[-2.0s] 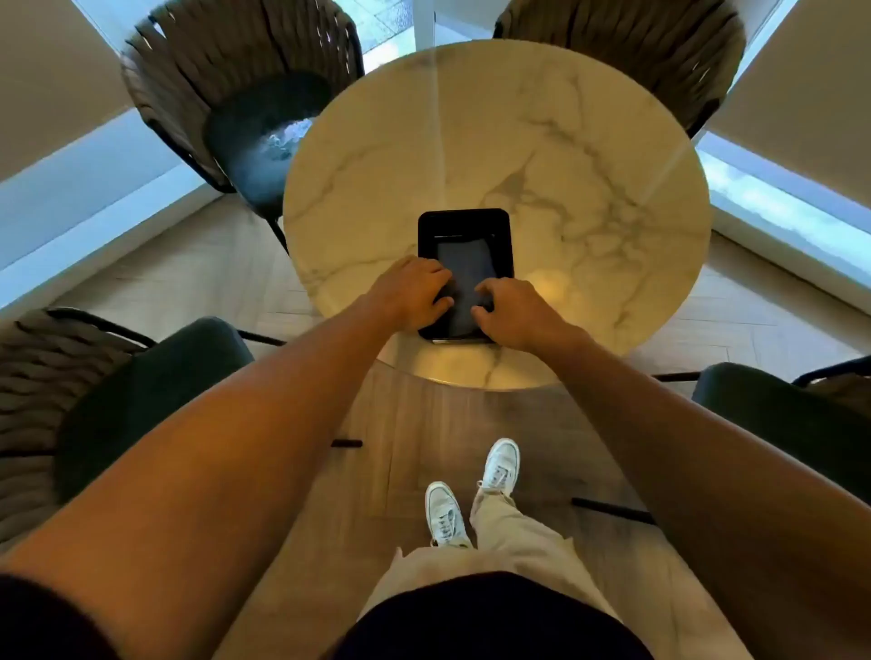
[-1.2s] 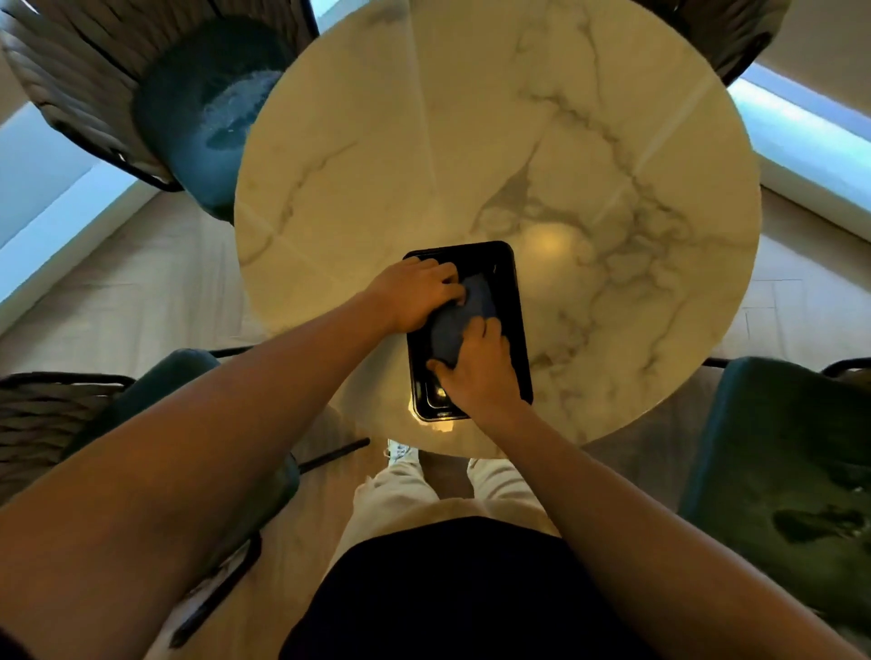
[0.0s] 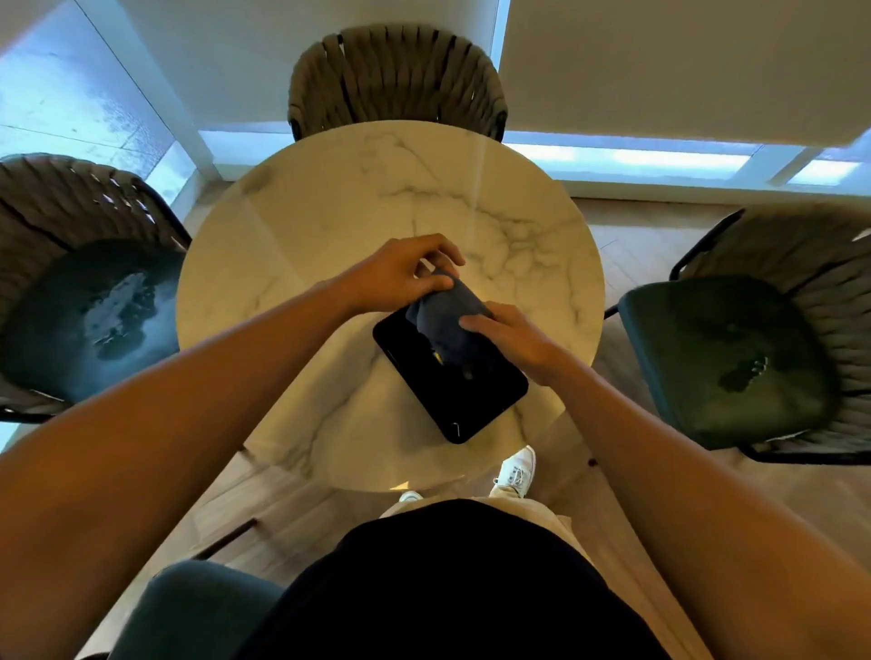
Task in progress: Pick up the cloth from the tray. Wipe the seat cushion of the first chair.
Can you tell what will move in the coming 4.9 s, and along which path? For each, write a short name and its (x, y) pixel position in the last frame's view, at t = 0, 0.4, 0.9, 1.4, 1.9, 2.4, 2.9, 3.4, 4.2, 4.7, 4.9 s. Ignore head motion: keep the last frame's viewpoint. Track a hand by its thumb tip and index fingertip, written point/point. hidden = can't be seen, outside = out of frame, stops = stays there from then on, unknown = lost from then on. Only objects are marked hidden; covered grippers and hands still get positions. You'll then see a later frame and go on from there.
blue-grey cloth: (448, 320) (428, 341) (358, 413) (336, 608) outside outside outside outside outside outside outside
left hand: (447, 284)/(459, 267) (390, 309)/(401, 300) (309, 447)/(295, 438) outside outside outside outside outside outside outside outside
right hand: (460, 319)/(464, 333) (432, 327)/(413, 309) (348, 399)/(340, 405) (312, 610)/(316, 610) outside outside outside outside outside outside outside

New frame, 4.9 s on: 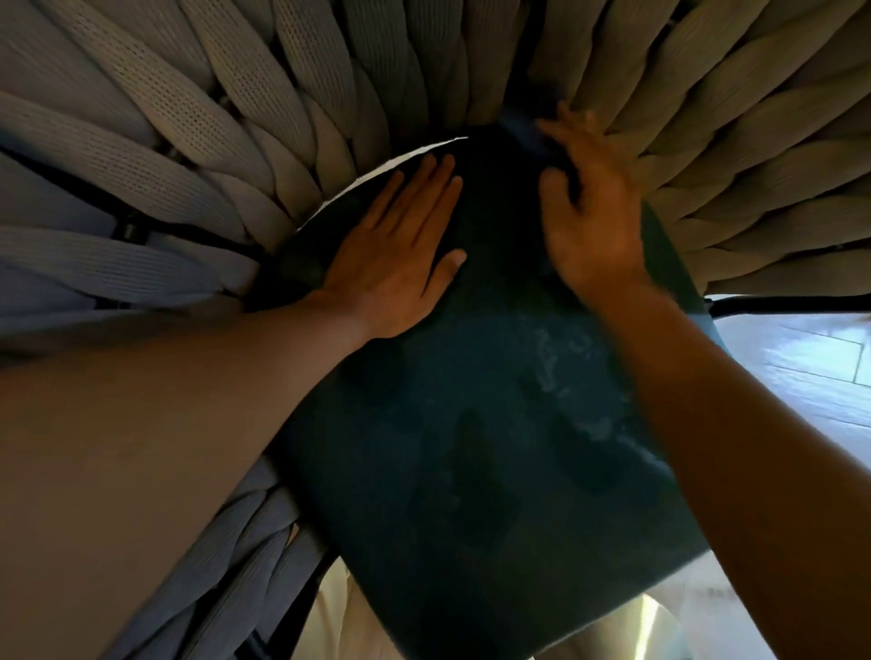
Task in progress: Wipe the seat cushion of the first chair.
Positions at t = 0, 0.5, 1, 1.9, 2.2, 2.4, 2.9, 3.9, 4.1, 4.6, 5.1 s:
blue-grey cloth: (547, 150) (503, 204) (559, 323) (567, 296) (565, 360) (573, 367) (374, 249) (453, 428) (519, 328) (527, 312) (506, 408)
left hand: (459, 246)/(448, 171) (453, 246)/(446, 174) (457, 244)/(451, 167) (517, 267)/(536, 196) (519, 269)/(532, 195) (457, 307)/(449, 230) (345, 401)/(292, 352) (343, 409)/(294, 345) (385, 389)/(367, 311) (403, 393)/(413, 317) (409, 417)/(424, 339)
right hand: (552, 168)/(548, 122) (535, 215)/(509, 214) (586, 292)/(553, 305) (600, 324)/(562, 300) (598, 347)/(554, 343) (594, 357)/(572, 359) (397, 296)/(376, 230) (475, 397)/(435, 418) (565, 339)/(521, 308) (550, 345)/(532, 297) (549, 425)/(524, 374)

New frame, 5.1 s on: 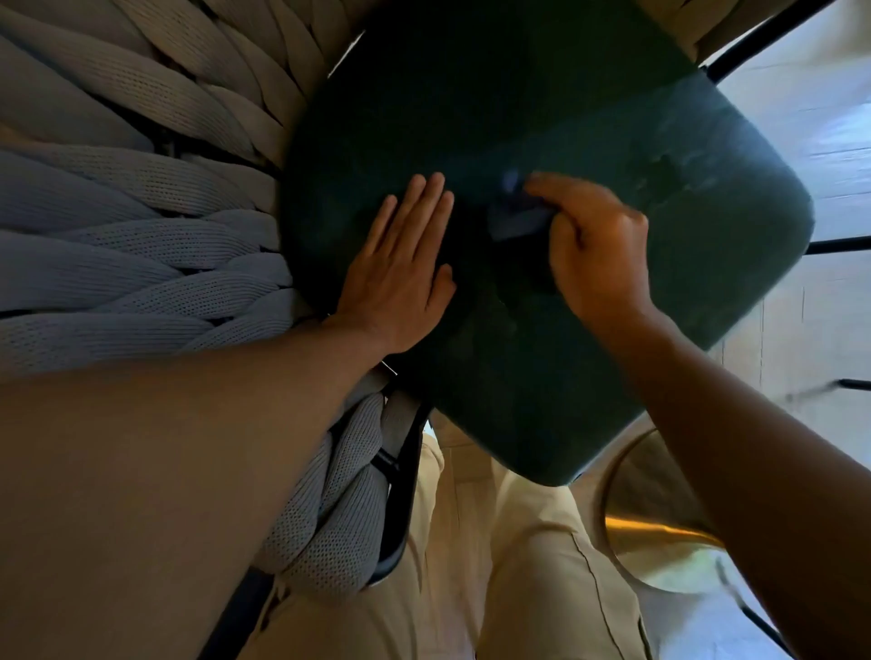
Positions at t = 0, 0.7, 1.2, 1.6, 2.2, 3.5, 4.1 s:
blue-grey cloth: (528, 218) (509, 257) (536, 324) (717, 125) (655, 135) (760, 198) (622, 318)
left hand: (447, 262)/(437, 189) (447, 278)/(450, 212) (459, 271)/(467, 204) (559, 193)/(572, 121) (560, 191)/(570, 120) (646, 210)/(668, 152) (631, 209)/(649, 150)
right hand: (571, 214)/(535, 180) (522, 273)/(496, 261) (562, 300)/(523, 302) (753, 138)/(742, 102) (658, 160)/(638, 130) (734, 234)/(750, 188) (637, 332)/(608, 325)

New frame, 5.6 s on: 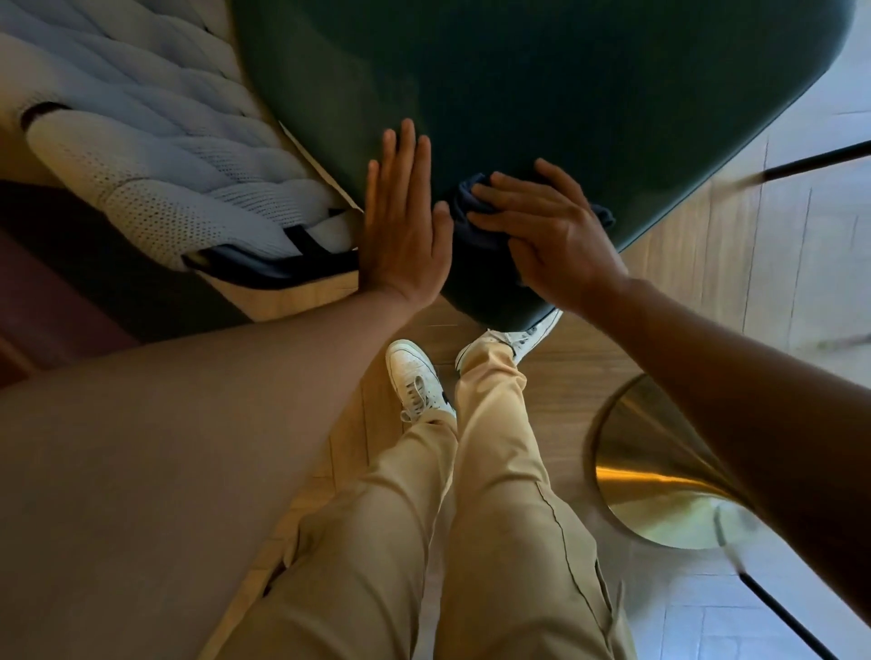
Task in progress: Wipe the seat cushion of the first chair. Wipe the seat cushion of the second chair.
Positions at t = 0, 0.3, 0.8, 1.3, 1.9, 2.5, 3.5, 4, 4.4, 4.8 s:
blue-grey cloth: (501, 218) (528, 272) (684, 108) (550, 261) (650, 388) (631, 98) outside outside hidden hidden
left hand: (435, 199)/(418, 135) (474, 205)/(467, 135) (512, 206)/(517, 138) (507, 206)/(517, 138) (509, 256)/(520, 213) outside outside outside outside unknown
right hand: (514, 224)/(480, 213) (555, 257)/(525, 267) (658, 161)/(669, 106) (556, 286)/(532, 256) (666, 334)/(642, 344) outside/(594, 30) outside outside unknown

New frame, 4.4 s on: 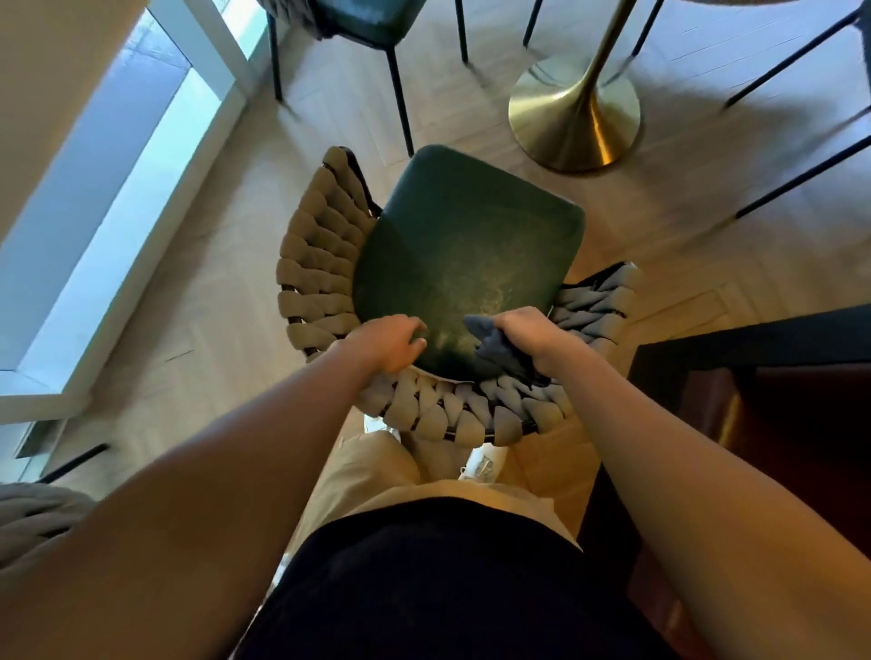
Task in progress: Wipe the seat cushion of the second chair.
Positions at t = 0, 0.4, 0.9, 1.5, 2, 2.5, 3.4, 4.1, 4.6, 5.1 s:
blue-grey cloth: (501, 347) (414, 293) (339, 254) (262, 82) outside outside outside outside outside outside
left hand: (424, 343)/(425, 325) (346, 274)/(354, 265) (277, 226)/(292, 219) (220, 87)/(240, 81) outside outside outside outside stops
right hand: (493, 331)/(476, 333) (417, 278)/(399, 273) (338, 225)/(330, 242) (252, 58)/(271, 84) outside outside outside outside outside outside

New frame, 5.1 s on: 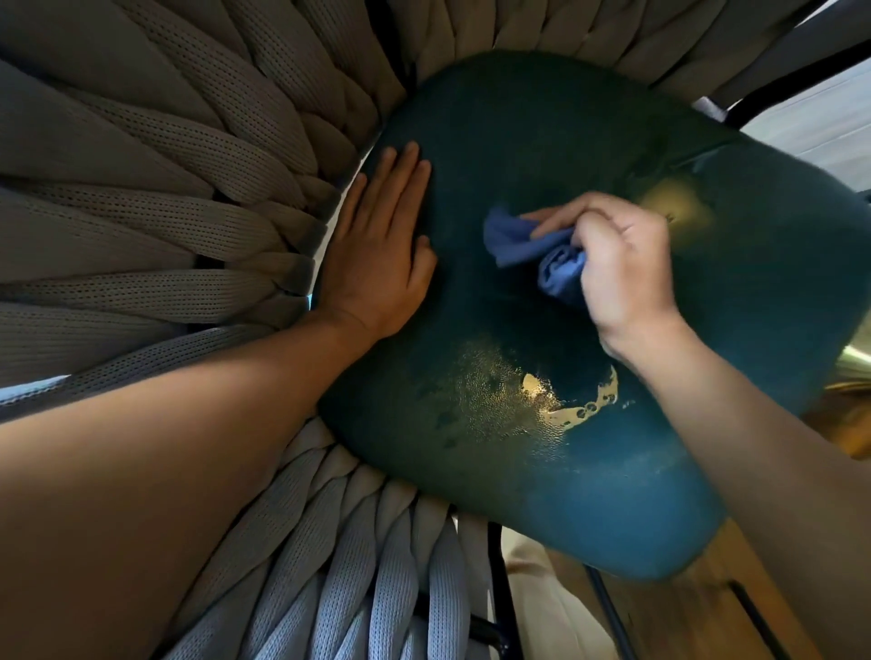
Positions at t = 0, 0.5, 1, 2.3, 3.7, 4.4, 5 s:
blue-grey cloth: (539, 249) (617, 110) (545, 230) (583, 277) (678, 333) (722, 287) outside
left hand: (417, 234)/(414, 159) (490, 188)/(504, 105) (485, 182)/(502, 103) (561, 165)/(585, 96) (668, 224)/(710, 166) (710, 244)/(746, 185) (784, 291)/(828, 237)
right hand: (573, 235)/(539, 236) (602, 129)/(635, 74) (576, 234)/(541, 214) (626, 280)/(583, 261) (725, 339)/(689, 308) (768, 297)/(746, 263) outside

